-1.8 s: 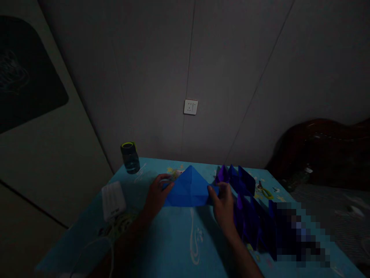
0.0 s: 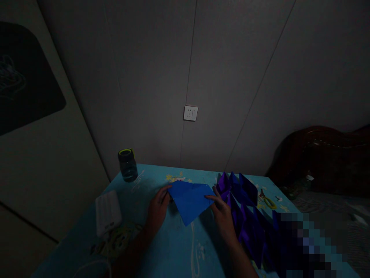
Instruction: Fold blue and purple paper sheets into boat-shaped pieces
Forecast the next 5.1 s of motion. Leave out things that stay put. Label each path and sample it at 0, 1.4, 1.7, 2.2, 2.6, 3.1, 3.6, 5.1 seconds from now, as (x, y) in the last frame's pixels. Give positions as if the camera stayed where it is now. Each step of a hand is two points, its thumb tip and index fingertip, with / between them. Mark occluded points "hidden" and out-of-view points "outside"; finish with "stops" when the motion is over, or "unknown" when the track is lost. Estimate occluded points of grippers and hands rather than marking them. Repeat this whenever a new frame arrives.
blue paper boat: (189, 200) (193, 191) (193, 188) (194, 187) (192, 185) (190, 190) (189, 197) (192, 210)
left hand: (170, 192)/(171, 187) (171, 194)/(172, 192) (171, 193)/(168, 183) (172, 193)/(170, 191) (173, 197)/(174, 189) (179, 208)/(187, 199) (180, 202)/(181, 190) (186, 212)/(188, 196)
right hand: (209, 201)/(205, 198) (217, 197)/(212, 190) (217, 196)/(220, 187) (215, 196)/(216, 186) (210, 198)/(208, 189) (196, 205)/(191, 199) (194, 206)/(190, 210) (205, 200)/(208, 193)

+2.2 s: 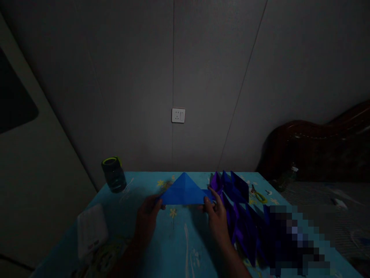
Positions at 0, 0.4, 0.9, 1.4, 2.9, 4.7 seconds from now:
blue paper boat: (184, 192) (183, 189) (180, 195) (180, 202) (184, 216) (220, 248)
left hand: (162, 200)/(161, 198) (164, 204)/(164, 195) (170, 215)/(178, 204) (170, 209)/(171, 196) (178, 219)/(179, 201) unknown
right hand: (206, 198)/(207, 188) (201, 201)/(200, 192) (187, 210)/(182, 204) (185, 212)/(181, 216) (196, 204)/(200, 196) (229, 259)/(228, 248)

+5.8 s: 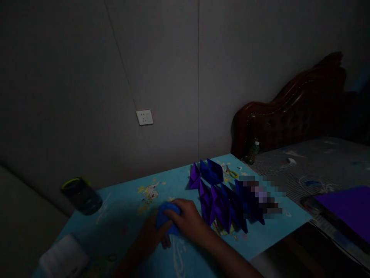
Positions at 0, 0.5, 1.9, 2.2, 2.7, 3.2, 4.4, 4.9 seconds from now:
blue paper boat: (168, 218) (162, 216) (152, 217) (146, 213) (138, 213) (147, 203) (164, 213) (160, 221)
left hand: (173, 221)/(171, 236) (162, 212)/(162, 206) (152, 209)/(157, 208) (149, 205)/(156, 208) (133, 204)/(143, 205) (145, 204)/(152, 205) (155, 210)/(159, 201) (155, 215)/(159, 207)
right hand: (165, 212)/(167, 217) (162, 201)/(164, 207) (155, 217)/(157, 229) (152, 222)/(149, 235) (152, 229)/(151, 233) (149, 228)/(149, 233) (167, 206)/(165, 207) (165, 209)/(161, 201)

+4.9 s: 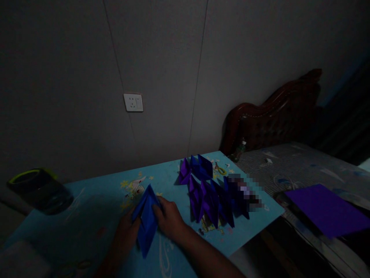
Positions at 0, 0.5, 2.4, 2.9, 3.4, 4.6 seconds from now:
blue paper boat: (147, 219) (143, 216) (166, 173) (167, 170) stops
left hand: (142, 212)/(146, 203) (142, 208)/(142, 204) (165, 165)/(163, 163) (184, 183)/(184, 179) (185, 177)/(183, 179) (202, 225)/(204, 213)
right hand: (154, 205)/(150, 197) (152, 210)/(153, 215) unknown

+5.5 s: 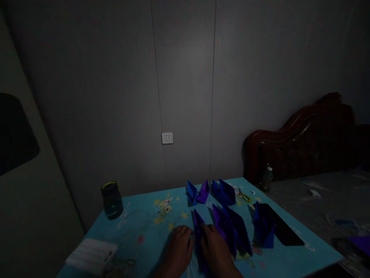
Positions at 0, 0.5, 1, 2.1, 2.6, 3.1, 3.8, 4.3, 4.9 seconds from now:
large purple paper boat: (199, 234) (169, 220) (173, 222) (180, 217) (175, 216) (181, 216) (182, 214) (181, 216) (177, 216)
left hand: (190, 237)/(195, 239) (167, 217)/(169, 206) (171, 219)/(173, 213) (171, 216)/(173, 207) (170, 213)/(168, 200) (172, 220)/(178, 203) unknown
right hand: (205, 236)/(198, 226) (176, 219)/(170, 209) (182, 222)/(174, 211) (186, 212)/(186, 208) (184, 212)/(181, 204) (183, 210)/(180, 215) (187, 206)/(183, 208) (187, 208)/(183, 212) (187, 203)/(185, 214)

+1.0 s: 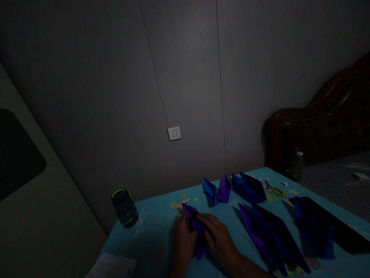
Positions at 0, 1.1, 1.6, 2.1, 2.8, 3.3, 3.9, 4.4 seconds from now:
large purple paper boat: (195, 227) (203, 221) (197, 221) (204, 220) (206, 218) (204, 219) (199, 221) (199, 217)
left hand: (193, 224)/(193, 217) (192, 222)/(193, 210) (191, 218)/(187, 203) (195, 226)/(199, 207) unknown
right hand: (207, 229)/(195, 217) (210, 217)/(208, 211) (207, 216)/(202, 206) (206, 214)/(203, 220) (210, 210)/(206, 212) (210, 212)/(206, 216) (210, 207)/(209, 218) (213, 203)/(207, 208)

